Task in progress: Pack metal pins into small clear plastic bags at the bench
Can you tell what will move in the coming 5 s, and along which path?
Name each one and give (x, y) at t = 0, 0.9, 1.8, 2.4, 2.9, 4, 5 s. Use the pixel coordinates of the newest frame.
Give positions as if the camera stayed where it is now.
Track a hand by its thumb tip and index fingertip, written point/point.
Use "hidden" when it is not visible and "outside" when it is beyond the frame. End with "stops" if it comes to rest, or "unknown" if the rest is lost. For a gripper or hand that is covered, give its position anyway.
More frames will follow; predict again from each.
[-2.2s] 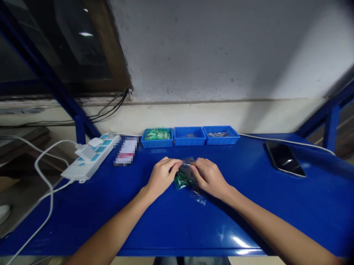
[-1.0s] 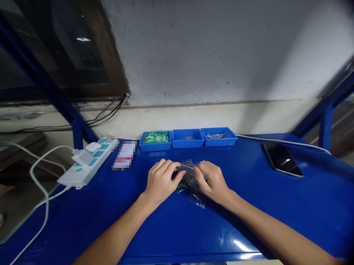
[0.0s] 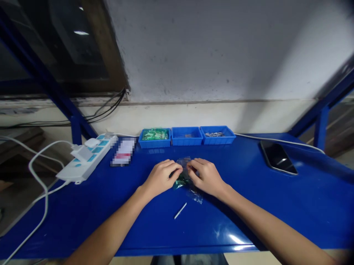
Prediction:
thin silver metal pin: (180, 211) hidden (185, 167) stops
left hand: (180, 169)/(182, 170) (178, 200)/(179, 206) (182, 168)/(183, 170) (180, 167)/(183, 167) (180, 168)/(183, 172) (177, 165)/(179, 171) (178, 165)/(179, 171)
right hand: (190, 167)/(189, 170) (185, 175)/(184, 175) (191, 165)/(192, 172) (190, 167)/(192, 175) (191, 165)/(185, 162) (191, 166)/(189, 168) (191, 167)/(190, 169)

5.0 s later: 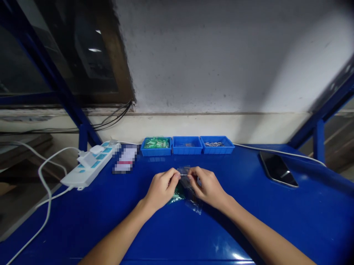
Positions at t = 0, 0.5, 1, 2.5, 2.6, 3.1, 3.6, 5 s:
small bag of green parts: (177, 195) (177, 195) (177, 195) (177, 195) (177, 195) (177, 195) (177, 195) (181, 170)
left hand: (177, 174)/(178, 180) (179, 177)/(180, 177) (176, 173)/(175, 180) (176, 173)/(177, 178) (176, 173)/(177, 180) (177, 175)/(179, 172) (176, 172)/(178, 172) (182, 187)/(181, 185)
right hand: (190, 177)/(189, 178) (191, 175)/(190, 178) (188, 177)/(188, 177) (188, 178)/(187, 172) (189, 178)/(187, 176) (189, 176)/(187, 179) (192, 174)/(189, 175) (187, 164)/(188, 168)

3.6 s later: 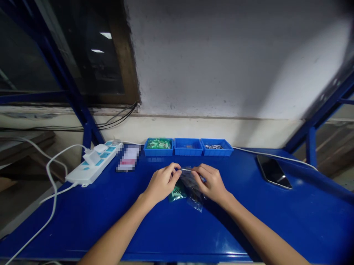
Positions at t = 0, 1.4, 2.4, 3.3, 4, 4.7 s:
small bag of green parts: (178, 193) (183, 170) (186, 169) (181, 168) (180, 168) (184, 167)
left hand: (180, 171)/(181, 171) (185, 185)/(184, 184) (181, 173)/(186, 171) (175, 164)/(182, 169) (174, 165)/(183, 172) (181, 178)/(186, 171)
right hand: (195, 173)/(192, 174) (190, 164)/(190, 168) (190, 167)/(193, 170) (192, 171)/(184, 167) (191, 171)/(183, 163) (190, 167)/(185, 166)

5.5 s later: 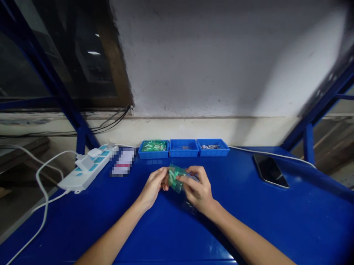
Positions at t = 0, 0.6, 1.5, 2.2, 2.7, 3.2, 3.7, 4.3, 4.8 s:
small bag of green parts: (176, 178) (181, 170) (163, 193) (179, 174) (175, 176) (179, 171) (174, 172) (173, 172) (180, 172)
left hand: (168, 170)/(173, 170) (176, 181)/(178, 178) (168, 175)/(167, 178) (181, 187)/(183, 185) (170, 171)/(171, 174) (177, 183)/(183, 179) (170, 171)/(173, 172) (168, 169)/(175, 175) (171, 177)/(176, 172)
right hand: (187, 180)/(177, 178) (182, 172)/(177, 172) (167, 201)/(168, 194) (183, 167)/(177, 183) (176, 185)/(175, 168) (182, 169)/(179, 168) (183, 181)/(176, 176) (182, 177)/(174, 170) (184, 167)/(175, 177)

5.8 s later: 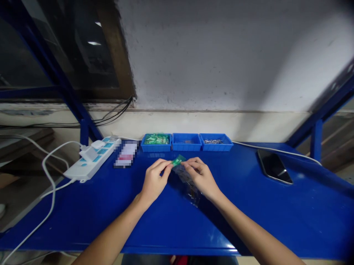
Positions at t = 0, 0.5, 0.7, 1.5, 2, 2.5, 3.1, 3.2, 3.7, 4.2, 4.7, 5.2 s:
small bag of green parts: (178, 161) (177, 165) (177, 168) (179, 169) (162, 136) (155, 138) hidden hidden hidden hidden hidden hidden
small clear bag with brass pin: hidden hidden hidden hidden (182, 172) (182, 172) (182, 172) (183, 172) (184, 169) (181, 164) stops
left hand: (171, 166)/(175, 165) (172, 164)/(180, 169) (173, 163)/(178, 170) (174, 174)/(182, 168) (160, 138)/(162, 136) (169, 139)/(168, 134) (168, 160)/(173, 159) (173, 166)/(178, 165) (172, 169)/(178, 165) (180, 168)/(180, 162) (175, 166)/(177, 167) (173, 159)/(179, 174)
right hand: (186, 164)/(180, 165) (183, 170)/(177, 163) (185, 175)/(174, 167) (184, 163)/(185, 169) (190, 161)/(187, 162) (193, 160)/(191, 162) (187, 166)/(183, 165) (189, 164)/(185, 164) (193, 163)/(185, 158) (189, 171)/(179, 161) (186, 163)/(182, 171) (188, 173)/(183, 173)

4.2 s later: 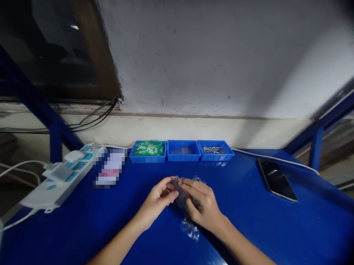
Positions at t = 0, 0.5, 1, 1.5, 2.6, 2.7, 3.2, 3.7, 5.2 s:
small clear bag with brass pin: (179, 187) (181, 191) (180, 193) (183, 194) (183, 187) (185, 184) (180, 192) (186, 189) (184, 194)
left hand: (178, 191)/(177, 180) (171, 189)/(174, 190) (169, 180)/(176, 198) (174, 193)/(179, 194) (172, 192)/(181, 189) (174, 189)/(179, 189) (174, 190)/(176, 190) (180, 197)/(185, 195) (176, 197)/(185, 190)
right hand: (188, 196)/(177, 185) (185, 189)/(181, 197) (188, 203)/(183, 205) (189, 186)/(187, 202) (190, 182)/(189, 190) (191, 181)/(190, 186) (185, 197)/(179, 195) (192, 184)/(189, 184) (187, 186)/(184, 200)

